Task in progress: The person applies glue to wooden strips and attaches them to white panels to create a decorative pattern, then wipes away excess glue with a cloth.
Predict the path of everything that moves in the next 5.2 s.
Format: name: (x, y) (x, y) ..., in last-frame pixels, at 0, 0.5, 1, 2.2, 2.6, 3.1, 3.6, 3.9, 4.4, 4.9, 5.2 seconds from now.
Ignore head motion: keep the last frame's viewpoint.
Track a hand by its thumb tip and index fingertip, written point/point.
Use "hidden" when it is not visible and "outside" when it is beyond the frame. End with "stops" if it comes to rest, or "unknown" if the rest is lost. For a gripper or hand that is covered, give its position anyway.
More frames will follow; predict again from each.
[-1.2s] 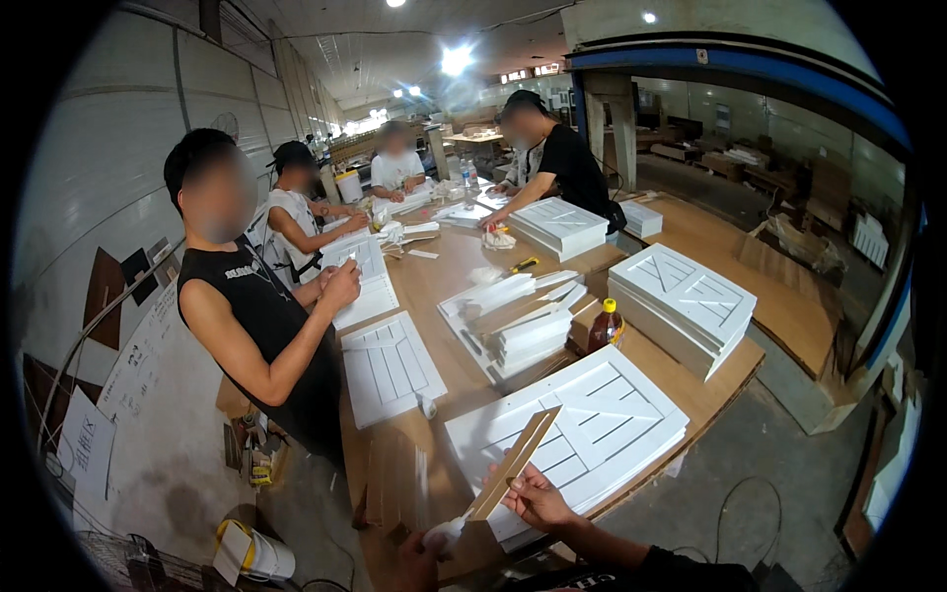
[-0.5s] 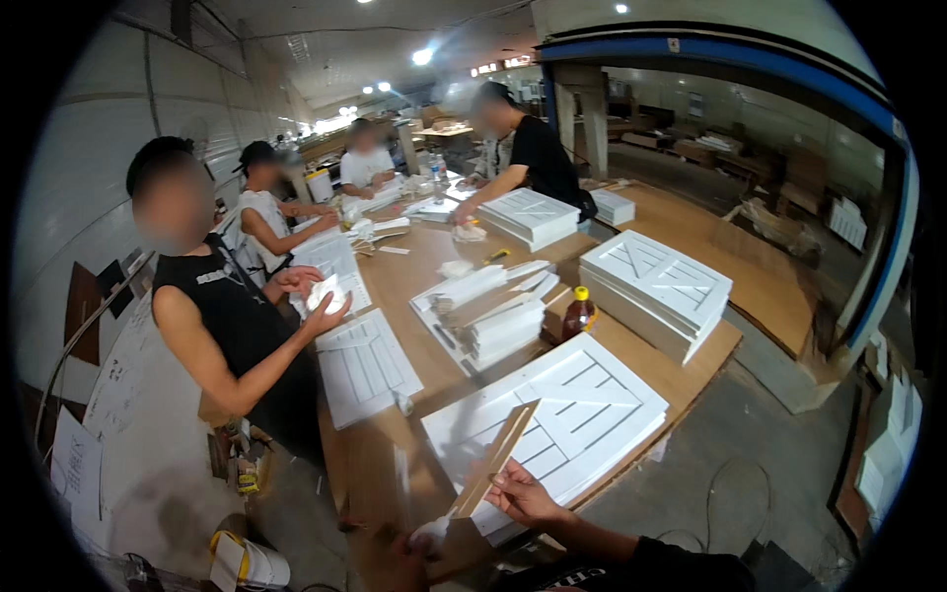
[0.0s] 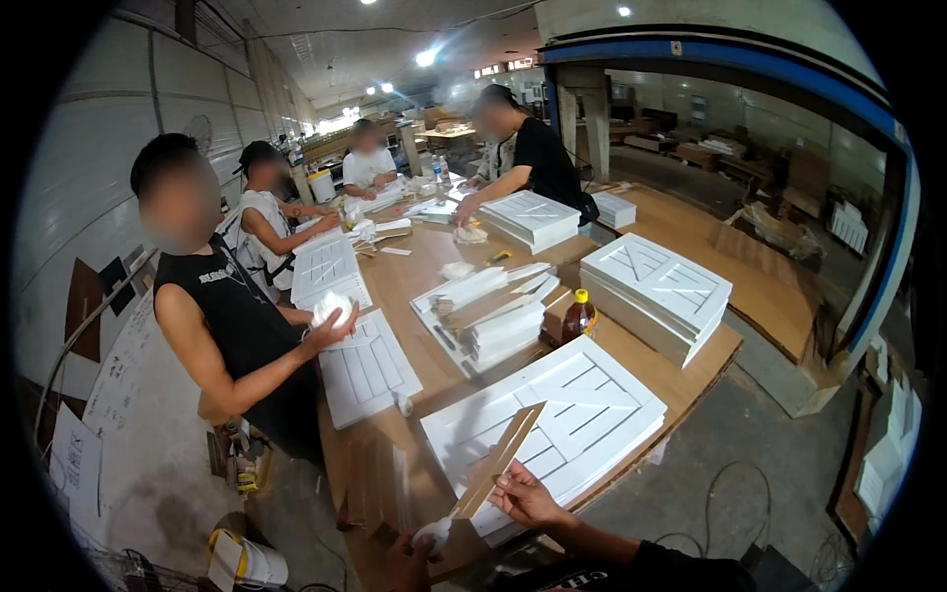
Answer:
bunch of brown wooden strips: (499, 460) (498, 459) (503, 461) hidden (503, 464) (478, 487) stops
small white glue bottle: (431, 534) (430, 539) (438, 540) (435, 536) (417, 532) (438, 501) (438, 492) (438, 495) (445, 469) (427, 449) (434, 438)
left hand: (427, 537)/(432, 531) (424, 540)/(426, 537) (433, 547)/(430, 537) (431, 541)/(425, 532) (412, 535)/(410, 528) (432, 505)/(430, 498) (433, 495)/(430, 487) (431, 496)/(428, 490) (442, 469)/(439, 467) (427, 449)/(423, 447) (433, 437)/(429, 434)

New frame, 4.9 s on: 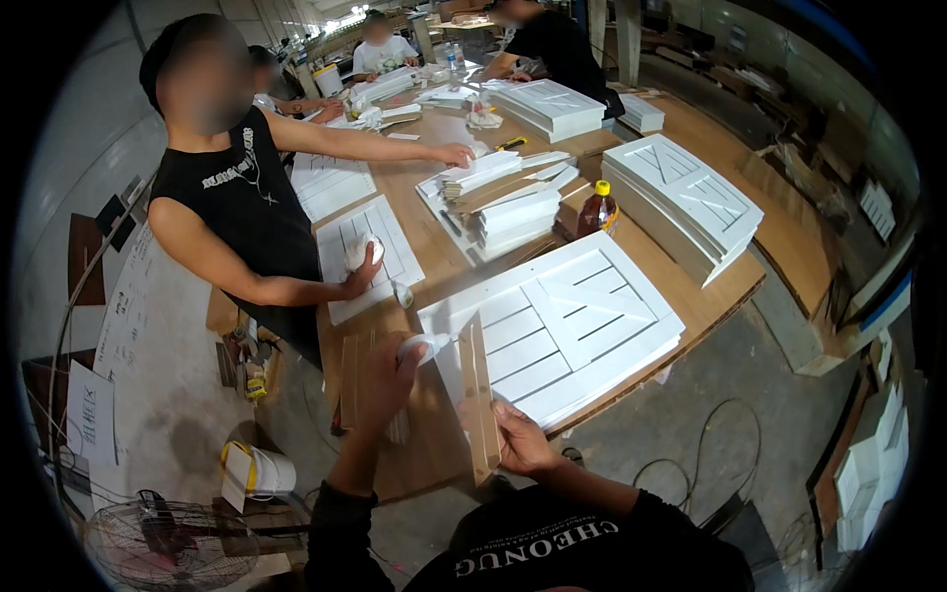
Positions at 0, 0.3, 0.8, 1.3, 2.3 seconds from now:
small white glue bottle: (420, 348) (428, 335) (431, 342) (401, 396) hidden
left hand: (420, 348)/(416, 345) (427, 334)/(423, 330) (432, 342)/(429, 340) (403, 407)/(398, 398) (434, 431)/(420, 428)

